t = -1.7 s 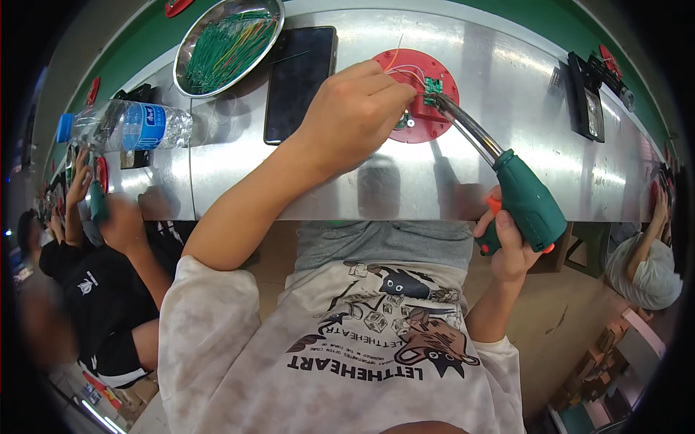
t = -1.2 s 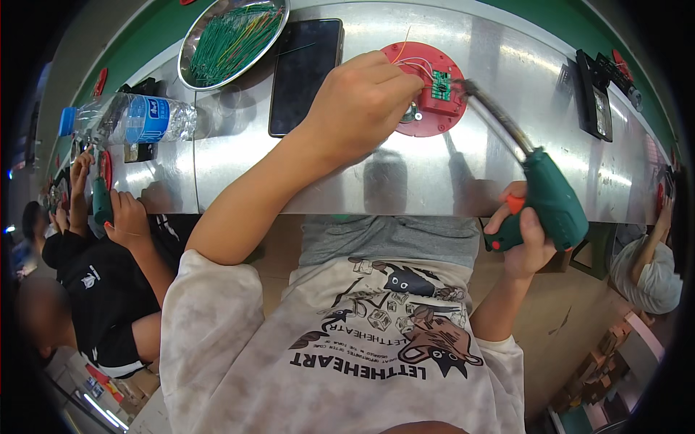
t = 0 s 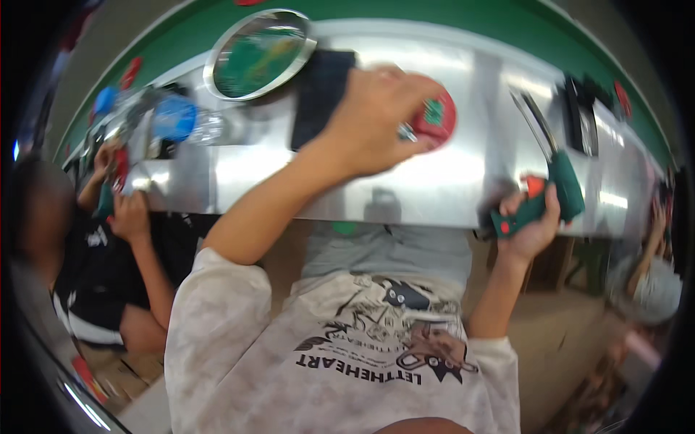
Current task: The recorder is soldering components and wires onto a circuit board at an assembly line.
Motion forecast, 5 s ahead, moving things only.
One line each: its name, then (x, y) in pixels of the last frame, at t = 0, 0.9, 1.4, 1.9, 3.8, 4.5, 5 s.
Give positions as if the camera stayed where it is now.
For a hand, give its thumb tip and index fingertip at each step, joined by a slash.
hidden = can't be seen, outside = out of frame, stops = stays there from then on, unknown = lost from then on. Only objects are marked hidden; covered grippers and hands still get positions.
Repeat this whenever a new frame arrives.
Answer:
green soldering gun: (560, 182) (556, 187) (555, 171) (557, 173) (562, 178) (572, 172) (573, 175)
red disc with circuit board: (418, 113) (567, 45) stops
red disc with circuit board: (250, 6) (250, 6) (250, 6) hidden (436, 85) (438, 87) (420, 93)
left hand: (432, 139)/(439, 104) (450, 189)/(465, 159) (414, 212)/(435, 191) (413, 229)/(420, 205) (427, 77)/(446, 75) (424, 79)/(431, 64) (410, 84)/(425, 78)
right hand: (555, 190)/(532, 177) (542, 181)/(529, 173) (534, 168)/(527, 165) (532, 166)/(526, 162) (556, 184)/(542, 166) (565, 182)/(553, 160) (559, 174)/(551, 158)

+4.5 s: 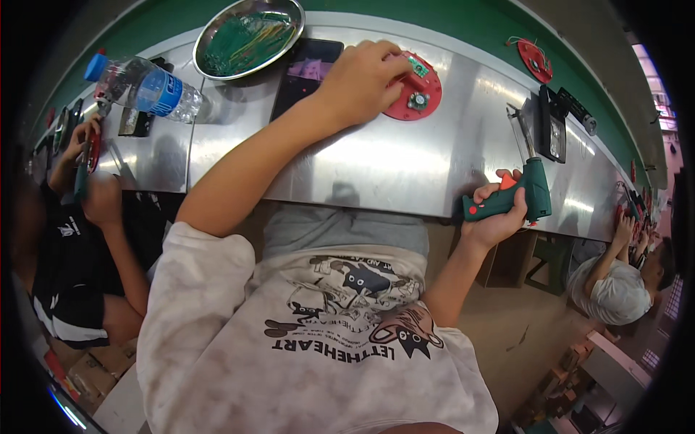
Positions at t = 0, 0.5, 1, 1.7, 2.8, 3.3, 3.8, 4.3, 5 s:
green soldering gun: (533, 184) (534, 187) (533, 182) (531, 183) (535, 190) (514, 165) (512, 162) (511, 159) (530, 169)
red disc with circuit board: (408, 88) (393, 94) (390, 100) (390, 99) (408, 109) (415, 98) stops
left hand: (395, 83)/(404, 68) (380, 87)/(396, 82) (388, 83)/(395, 78) (382, 92)/(392, 83) (402, 91)/(409, 85) (411, 83)/(413, 79) (424, 86)/(421, 82) (426, 84)/(417, 82) (414, 87)/(407, 87)
right hand: (525, 193)/(515, 171) (519, 185)/(514, 169) (520, 181)/(513, 166) (520, 187)/(510, 169) (520, 194)/(516, 173) (497, 179)/(493, 156) (494, 177)/(486, 160) (493, 174)/(485, 161) (521, 175)/(505, 166)

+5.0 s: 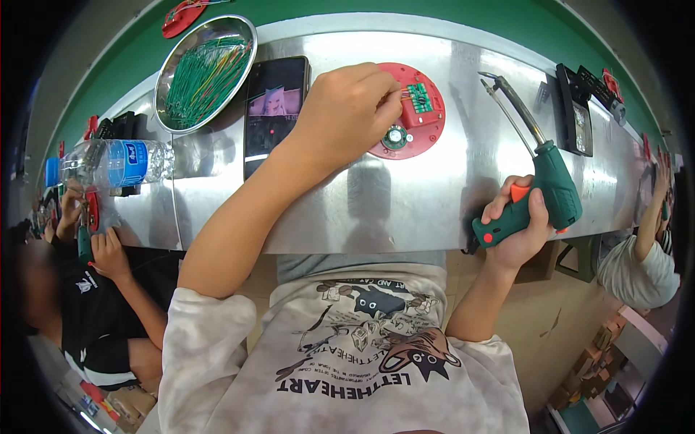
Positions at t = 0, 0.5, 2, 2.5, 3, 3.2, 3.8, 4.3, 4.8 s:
green soldering gun: (552, 182) (557, 179) (540, 195) (500, 191) (505, 186) (530, 193) (524, 189) (512, 192) (500, 194)
red disc with circuit board: (399, 112) (402, 122) (362, 114) stops
left hand: (395, 97)/(387, 98) (399, 102)/(392, 95) (274, 66)/(280, 57) (362, 118)/(357, 114) (358, 117)/(351, 115) (359, 118)/(351, 117) (355, 114)/(351, 110) (355, 109)/(361, 90) (356, 120)/(355, 115)
right hand: (540, 192)/(521, 179) (548, 191)/(527, 181) (519, 211)/(511, 176) (475, 215)/(473, 183) (480, 211)/(474, 180) (502, 212)/(497, 175) (499, 209)/(502, 165) (485, 213)/(486, 169) (474, 219)/(472, 184)

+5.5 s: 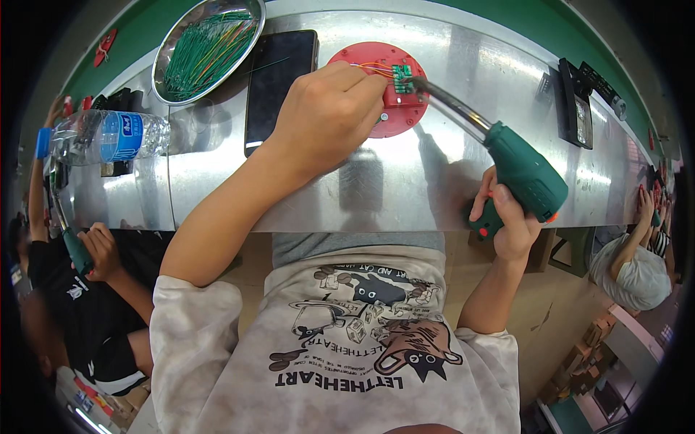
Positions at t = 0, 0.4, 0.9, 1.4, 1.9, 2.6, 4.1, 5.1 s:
green soldering gun: (521, 167) (549, 179) (575, 183) (577, 184) (582, 186) (583, 179) (535, 195) (514, 170)
red disc with circuit board: (379, 90) (379, 90) (403, 91) (578, 22) stops
red disc with circuit board: outside outside outside outside (443, 85) (369, 125) (367, 109) (367, 109)
left hand: (377, 96)/(373, 94) (377, 99)/(371, 96) (394, 102)/(409, 60) outside (399, 57)/(419, 66) (375, 105)/(382, 90) (377, 110)/(377, 99) (375, 113)/(375, 101)
right hand: (499, 191)/(493, 155) (533, 192)/(520, 173) (562, 188)/(548, 174) (569, 187)/(555, 174) (573, 185)/(555, 172) (576, 181)/(557, 169) (516, 213)/(516, 167) (493, 198)/(486, 163)

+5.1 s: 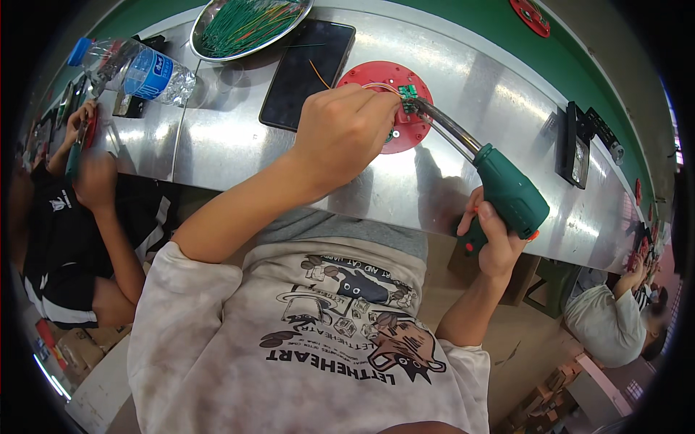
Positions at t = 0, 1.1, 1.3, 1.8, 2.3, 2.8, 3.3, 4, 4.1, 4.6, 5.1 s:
green soldering gun: (506, 188) (544, 194) (544, 189) (545, 187) (544, 188) (545, 194) (511, 205) (499, 202) (500, 202) (529, 207) (561, 213)
left hand: (390, 111)/(393, 100) (396, 111)/(388, 108) (388, 104)/(383, 97) (291, 13)/(289, 12) (292, 6)/(287, 8) outside (379, 92)/(377, 84) (381, 113)/(379, 110) (381, 112)/(379, 109) (384, 116)/(383, 110) (378, 121)/(379, 113)
right hand: (483, 209)/(482, 177) (528, 200)/(514, 184) (529, 195)/(514, 182) (531, 193)/(516, 181) (533, 193)/(516, 180) (531, 202)/(515, 183) (479, 221)/(485, 184) (469, 222)/(473, 187) (470, 222)/(474, 187) (506, 220)/(497, 193) (542, 224)/(523, 201)

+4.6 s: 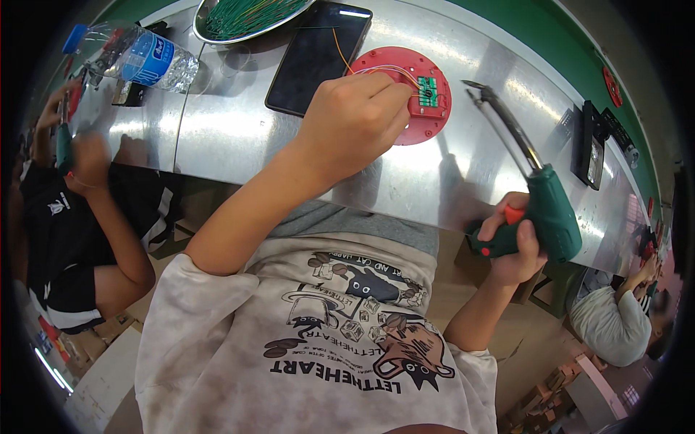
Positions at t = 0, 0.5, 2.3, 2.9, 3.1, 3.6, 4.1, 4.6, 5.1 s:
green soldering gun: (549, 208) (579, 215) (569, 219) (574, 221) (574, 222) (575, 216) (579, 216) (577, 216) (504, 202)
red disc with circuit board: hidden hidden outside (391, 83) (369, 110) (369, 110) (369, 110) (391, 93) (392, 95)
left hand: (404, 105)/(404, 99) (398, 111)/(399, 102) outside (405, 68)/(434, 58) (323, 22)/(340, 4) outside outside (392, 109)/(397, 65) (389, 82)/(396, 72)
right hand: (527, 221)/(518, 192) (560, 225)/(542, 201) (556, 212)/(552, 198) (560, 211)/(554, 195) (559, 214)/(552, 197) (562, 210)/(552, 192) (563, 211)/(553, 190) (560, 213)/(551, 193) (473, 220)/(485, 179)

